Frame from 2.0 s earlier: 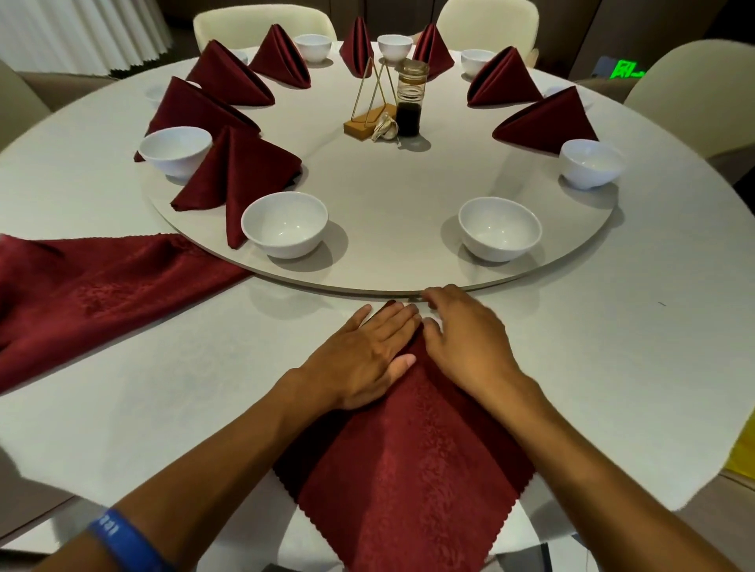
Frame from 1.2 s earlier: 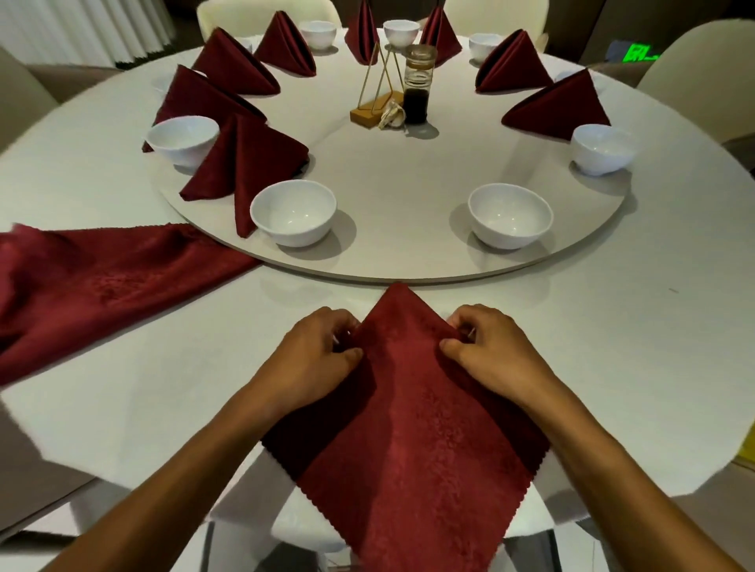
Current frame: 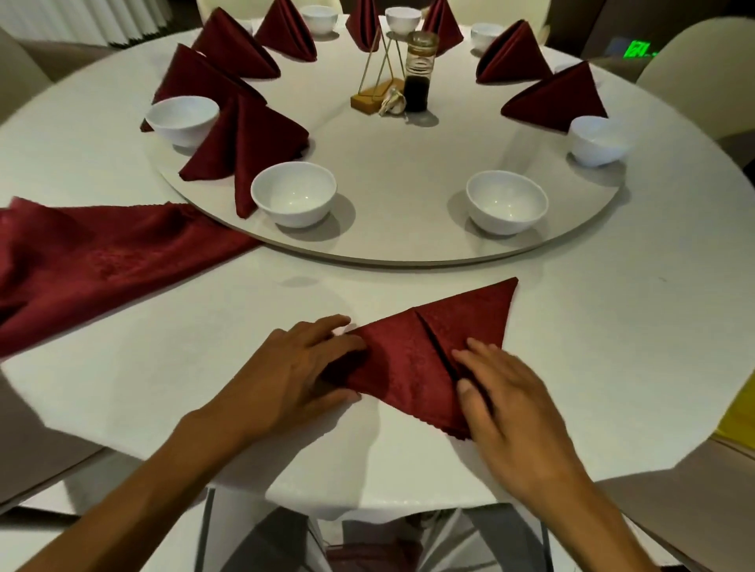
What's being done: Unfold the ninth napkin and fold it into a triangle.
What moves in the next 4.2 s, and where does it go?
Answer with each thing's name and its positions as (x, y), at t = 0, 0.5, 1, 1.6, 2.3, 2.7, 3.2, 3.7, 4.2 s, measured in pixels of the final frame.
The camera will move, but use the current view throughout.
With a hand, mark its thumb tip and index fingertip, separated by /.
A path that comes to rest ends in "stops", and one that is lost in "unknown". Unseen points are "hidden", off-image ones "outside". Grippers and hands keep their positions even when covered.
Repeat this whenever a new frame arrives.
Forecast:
dark red cloth napkin: (419, 360) (413, 354) (420, 340) (426, 344) (418, 346) (413, 346) (427, 348) (408, 363) (401, 345)
left hand: (355, 390)/(361, 345) (306, 353)/(313, 349) (411, 352)/(416, 313) (421, 355)/(429, 310) (416, 308)/(406, 310) (402, 311)/(423, 304) (421, 315)/(456, 284) (402, 336)/(396, 304) (343, 409)/(351, 375)
right hand: (465, 377)/(454, 342) (432, 386)/(425, 357) (422, 402)/(420, 342) (445, 337)/(467, 293) (437, 380)/(459, 328) (437, 382)/(459, 331) (423, 385)/(450, 319) (451, 341)/(447, 309) (484, 370)/(476, 362)

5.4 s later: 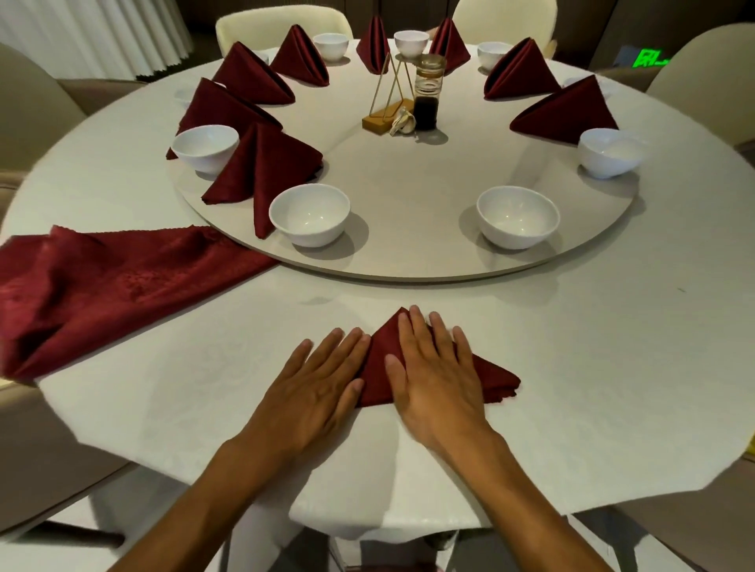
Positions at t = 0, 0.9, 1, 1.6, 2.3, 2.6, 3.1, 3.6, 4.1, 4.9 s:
dark red cloth napkin: (395, 366) (416, 361) (417, 365) (430, 373) (430, 366) (434, 368) (425, 235) (413, 215) (266, 176) (266, 176)
left hand: (356, 383)/(363, 335) (426, 350)/(408, 333) (447, 353)/(432, 316) (399, 364)/(405, 310) (408, 378)/(414, 333) (402, 372)/(403, 327) (428, 264)/(414, 231) (399, 264)/(383, 247) (456, 310)/(438, 275) (300, 271)/(282, 243)
right hand: (393, 350)/(407, 302) (420, 350)/(426, 323) (421, 333)/(428, 297) (444, 338)/(437, 331) (449, 339)/(453, 316) (430, 337)/(440, 334) (429, 192)/(444, 193) (434, 264)/(444, 254) (491, 297)/(501, 281) (436, 288)/(442, 252)

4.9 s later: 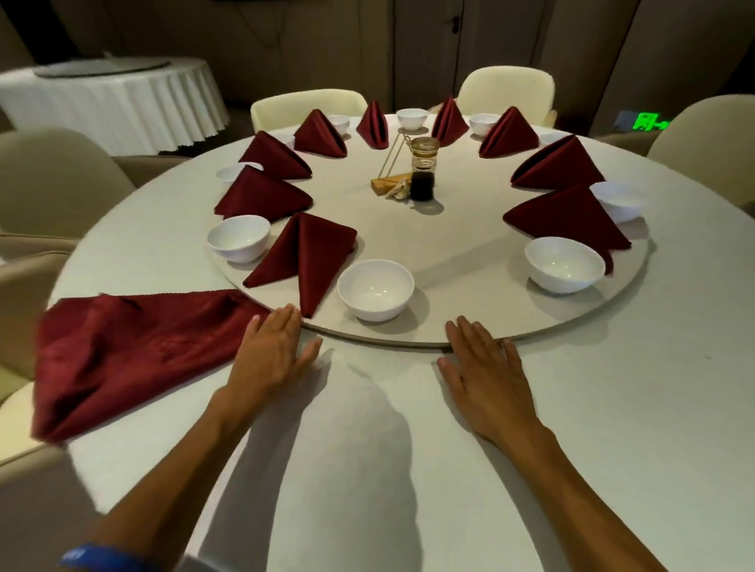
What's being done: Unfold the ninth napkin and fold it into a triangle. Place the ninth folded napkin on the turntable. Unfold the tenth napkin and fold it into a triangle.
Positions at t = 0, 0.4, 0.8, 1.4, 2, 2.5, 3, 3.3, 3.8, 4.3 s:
dark red cloth napkin: (136, 350) (149, 351) (263, 422) (302, 436) (370, 486) (362, 471) (370, 484) (418, 373) (431, 409) (439, 434)
left hand: (315, 337)/(298, 308) (211, 379)/(214, 379) (387, 459)/(387, 446) (301, 428)/(299, 414) (415, 405)/(412, 367) (417, 402)/(411, 366) (355, 388)/(358, 386) (374, 254)/(366, 213) (417, 442)/(409, 404) (398, 558)/(393, 562)
right hand: (446, 355)/(452, 319) (417, 360)/(434, 321) (416, 390)/(414, 381) (441, 440)/(441, 433) (511, 351)/(500, 330) (467, 356)/(481, 313) (509, 408)/(505, 399) (566, 240)/(582, 207) (534, 412)/(531, 372) outside/(524, 569)

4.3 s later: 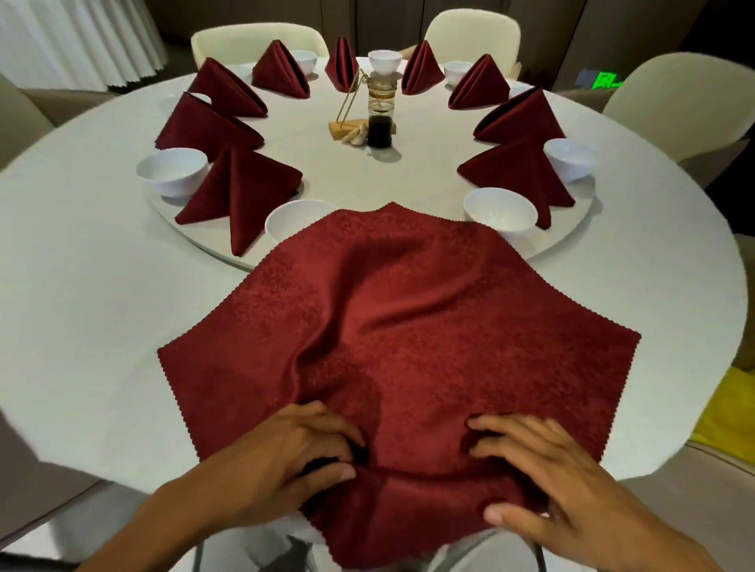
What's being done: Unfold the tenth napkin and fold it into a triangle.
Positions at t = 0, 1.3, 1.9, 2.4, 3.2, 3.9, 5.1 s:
dark red cloth napkin: (399, 366) (408, 354) (390, 348) (389, 346) (391, 334) (405, 329) (414, 335)
left hand: (358, 469)/(354, 474) (389, 436)/(382, 402) (316, 307)/(309, 308) (310, 291)/(321, 282) (409, 408)/(411, 370) (412, 401)/(409, 364) (266, 238)/(270, 231)
right hand: (486, 516)/(471, 470) (454, 336)/(455, 302) (412, 265)/(425, 241) (407, 257)/(419, 233) (646, 359)/(659, 330) (471, 381)/(481, 334) (403, 424)/(403, 390)

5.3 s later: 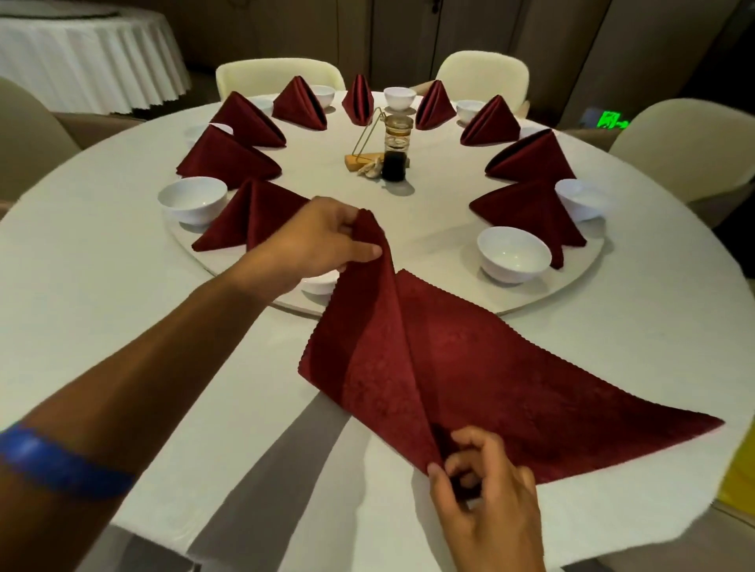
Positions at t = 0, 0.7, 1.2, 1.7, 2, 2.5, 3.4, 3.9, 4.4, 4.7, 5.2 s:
dark red cloth napkin: (448, 377) (464, 369) (462, 374) (458, 379) (456, 375) (455, 376) (428, 359) (420, 352) (411, 367) stops
left hand: (378, 254)/(379, 245) (363, 342)/(345, 315) (331, 350)/(322, 339) (337, 404)/(328, 345) (375, 440)/(367, 382) (459, 476)/(435, 415) (473, 491)/(442, 410) (478, 466)/(458, 442) (427, 473)/(429, 451) (428, 473)/(431, 449) (390, 488)/(405, 447)
right hand: (429, 474)/(443, 441) (448, 441)/(451, 452) (471, 464)/(470, 448) (469, 465)/(468, 447) (468, 463)/(467, 447) (520, 481)/(498, 449) (429, 275)/(428, 273) (425, 269)/(425, 262) (472, 414)/(459, 367) (446, 471)/(436, 414) (451, 494)/(442, 417)

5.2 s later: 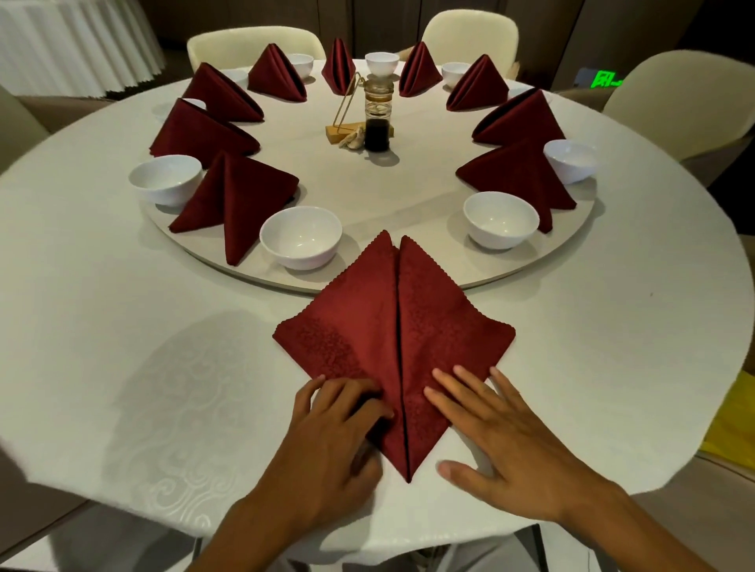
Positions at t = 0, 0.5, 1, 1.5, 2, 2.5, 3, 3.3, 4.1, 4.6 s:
dark red cloth napkin: (398, 342) (399, 330) (415, 413) (398, 435) (405, 440) (395, 438) (384, 432) (396, 441) (421, 419) (417, 408)
left hand: (378, 455)/(393, 414) (393, 440)/(420, 404) (403, 279)/(405, 291) (356, 340)/(365, 315) (399, 350)/(404, 309) (399, 359)/(399, 315) (290, 413)/(294, 362) (337, 374)/(345, 362) (334, 433)/(355, 414) (335, 438)/(355, 408)
right hand: (439, 457)/(429, 384) (449, 405)/(434, 361) (501, 349)/(521, 367) (427, 342)/(426, 330) (406, 325)/(399, 301) (419, 361)/(427, 313) (411, 365)/(419, 318) (431, 364)/(437, 359) (497, 450)/(471, 445) (436, 417)/(430, 369)

